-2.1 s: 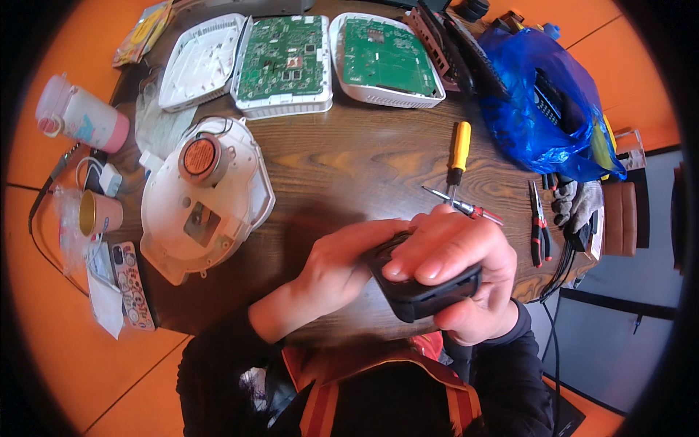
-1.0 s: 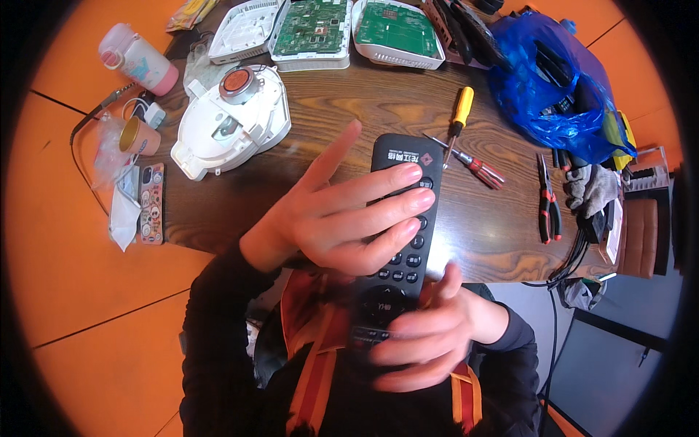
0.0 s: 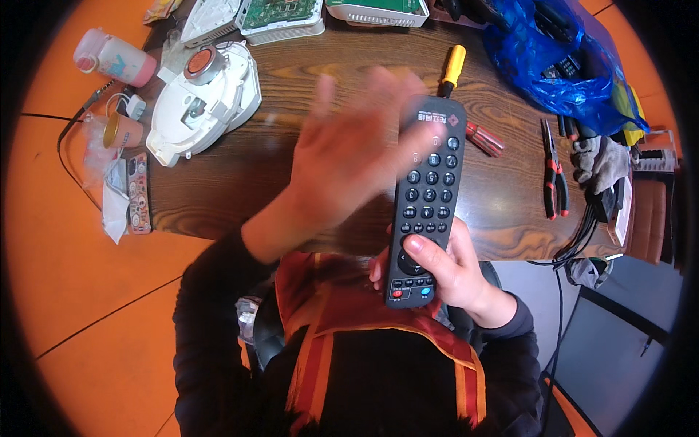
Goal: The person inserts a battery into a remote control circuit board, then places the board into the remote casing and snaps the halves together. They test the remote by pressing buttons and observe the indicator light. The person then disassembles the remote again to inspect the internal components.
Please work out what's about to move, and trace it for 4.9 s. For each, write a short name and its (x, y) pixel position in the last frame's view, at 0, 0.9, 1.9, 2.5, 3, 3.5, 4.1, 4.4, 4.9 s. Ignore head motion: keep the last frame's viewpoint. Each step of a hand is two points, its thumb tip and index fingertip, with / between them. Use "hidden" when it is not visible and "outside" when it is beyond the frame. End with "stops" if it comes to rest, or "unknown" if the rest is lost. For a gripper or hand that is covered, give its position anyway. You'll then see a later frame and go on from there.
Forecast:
black remote control body with green circuit board: (426, 200) (449, 265) (444, 269) (438, 260) (378, 183) (351, 183) (358, 186) (365, 190) (445, 268)
left hand: (403, 157)/(416, 114) (463, 267)/(469, 257) (469, 279)/(465, 250) (466, 261)/(460, 235) (289, 127)/(324, 123) (249, 142)/(284, 124) (255, 163)/(296, 133) (264, 160)/(309, 136) (416, 300)/(437, 271)
right hand: (407, 245)/(394, 232) (397, 326)/(389, 291) (406, 308)/(402, 284) (419, 295)/(414, 259) (399, 250)/(451, 185) (427, 218)/(424, 180) (417, 208)/(422, 192) (427, 211)/(434, 200) (468, 264)/(469, 241)

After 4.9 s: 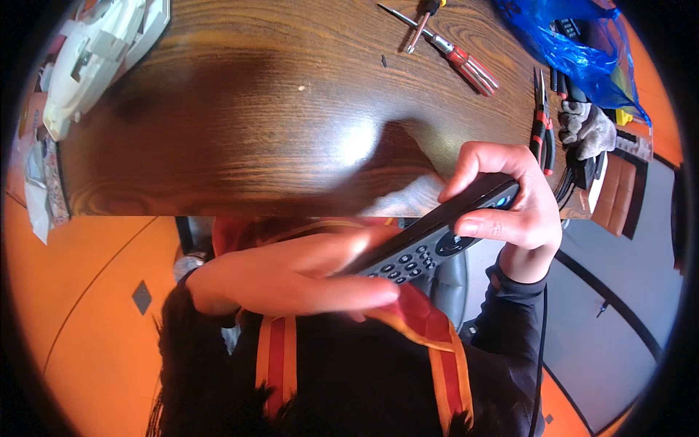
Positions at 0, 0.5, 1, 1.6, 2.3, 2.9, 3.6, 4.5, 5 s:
black remote control body with green circuit board: (426, 238) (462, 214) (463, 204) (467, 204) (460, 201) (463, 203) (464, 195) (459, 202) (444, 213)
left hand: (391, 290)/(410, 235) (430, 272)/(441, 227) (432, 264)/(429, 235) (430, 267)/(415, 235) (430, 264)/(418, 232) (422, 269)/(411, 230) (423, 255)/(404, 216) (428, 267)/(421, 235) (433, 251)/(442, 240)
right hand: (458, 236)/(458, 203) (528, 199)/(497, 148) (532, 177)/(488, 132) (532, 191)/(476, 140) (525, 183)/(474, 129) (525, 185)/(470, 140) (490, 219)/(532, 146) (487, 215)/(531, 134) (507, 160)/(466, 108)

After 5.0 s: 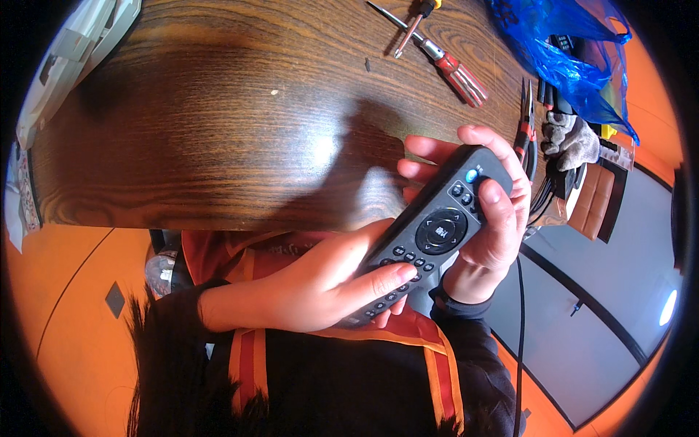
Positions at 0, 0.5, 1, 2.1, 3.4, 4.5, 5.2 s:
black remote control body with green circuit board: (426, 235) (439, 219) (440, 223) (425, 235) (447, 189) (377, 156) (360, 158)
left hand: (412, 272)/(420, 257) (411, 279)/(402, 246) (414, 283)/(404, 257) (398, 231)/(414, 262) (365, 259)/(367, 175) (352, 216)/(360, 182) (318, 184)/(372, 178)
right hand: (499, 186)/(457, 124) (503, 195)/(456, 146) (502, 195)/(460, 157) (558, 170)/(442, 134) (527, 153)/(510, 114) (422, 117)/(444, 67) (444, 125)/(462, 65)

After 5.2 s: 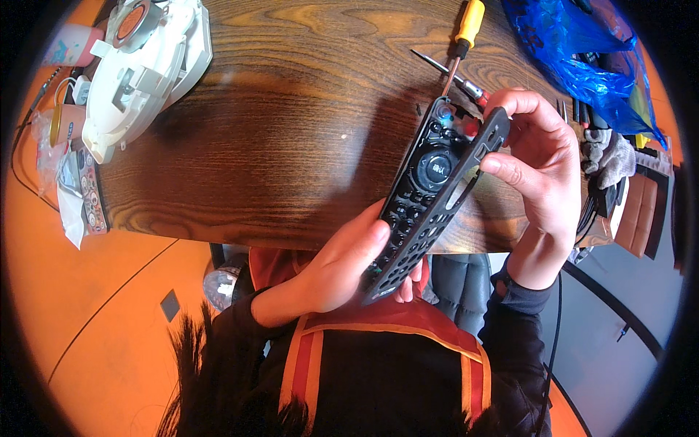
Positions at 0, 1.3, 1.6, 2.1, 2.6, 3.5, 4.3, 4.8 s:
black remote control body with green circuit board: (415, 191) (353, 152) (368, 149) (374, 158) (373, 158) (274, 94) (266, 109) (266, 109)
black remote front cover with button holes: (442, 208) (416, 127) stops
rubber keypad with round navigation button: (424, 188) (350, 140) (364, 138) (379, 143) (458, 125) (541, 131) (406, 148) (372, 124)
black number button cluster: hidden (357, 193) (373, 191) (376, 189) (540, 181) (602, 172) (415, 193) (395, 187)
small red button cap: hidden (362, 45) (376, 55) (405, 71) (400, 80) hidden (496, 185) (496, 185)
small blue button cap: hidden (326, 48) (341, 58) (375, 66) (366, 84) hidden (434, 51) (434, 51)
left hand: (381, 213)/(426, 207) (344, 181)/(369, 171) (361, 193)/(376, 155) (332, 193)/(377, 157) (346, 190)/(386, 172) (265, 129)/(240, 125) (400, 128)/(405, 87) (365, 99)/(371, 63)
right hand: (479, 163)/(491, 108) (426, 250)/(437, 221) (398, 239)/(388, 190) (396, 214)/(382, 189) (510, 181)/(552, 147) (585, 166)/(608, 146) (429, 219)/(409, 211) (520, 184)/(526, 174)

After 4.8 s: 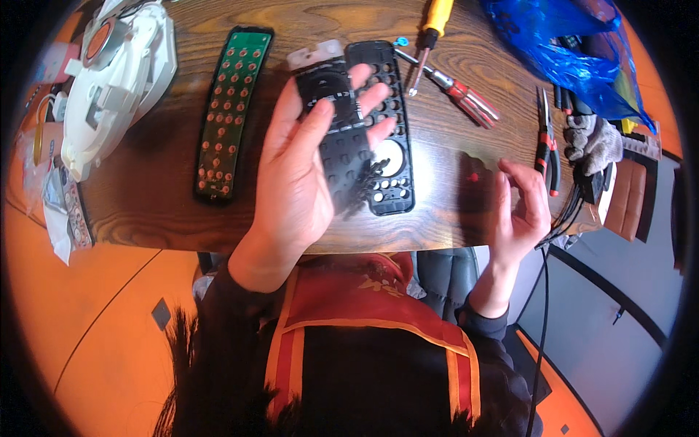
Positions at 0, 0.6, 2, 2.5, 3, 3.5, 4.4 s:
rubber keypad with round navigation button: (335, 122) (335, 125) (347, 126) (346, 130) (323, 136) (323, 142) (317, 141)
black number button cluster: (363, 186) (373, 186) (360, 172) (362, 182) (324, 193) (312, 203) (303, 201)
left hand: (325, 97)/(332, 60) (324, 98)/(331, 60) (318, 96)/(352, 63) (309, 96)/(352, 59) (213, 107)/(292, 35) (206, 113)/(302, 38) (219, 109)/(312, 47)
right hand: (499, 174)/(504, 164) (368, 213)/(394, 154) (386, 140)/(414, 137) (377, 183)/(390, 164) (340, 206)/(355, 183) (343, 232)/(347, 205) (339, 288)/(322, 225)

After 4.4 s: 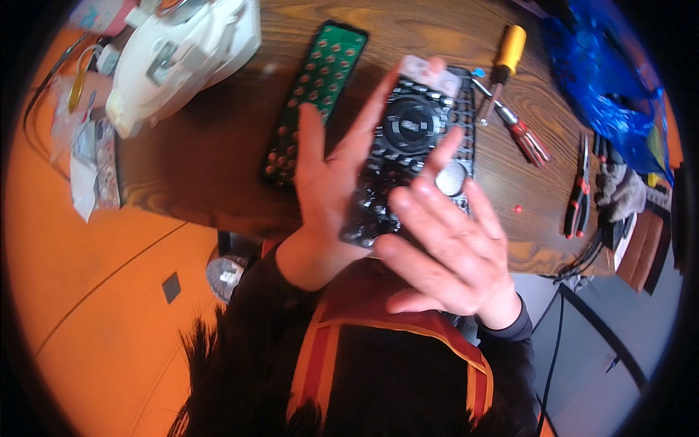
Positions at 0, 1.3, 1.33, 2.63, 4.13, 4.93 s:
rubber keypad with round navigation button: (400, 151) (410, 182) (411, 180) hidden (426, 213) (426, 213)
black number button cluster: (377, 204) (384, 227) (384, 227) hidden (383, 250) (385, 248)
small red button cap: (518, 209) (510, 157) (506, 150) (487, 133) (476, 152) (473, 160)
left hand: (307, 97)/(408, 61) (322, 116)/(430, 100) (323, 115)/(433, 102) unknown
right hand: (394, 292)/(393, 230) (517, 162)/(525, 149) (513, 156)/(520, 144) (500, 129)/(494, 125) (488, 173)/(495, 135) (493, 164)/(491, 142)

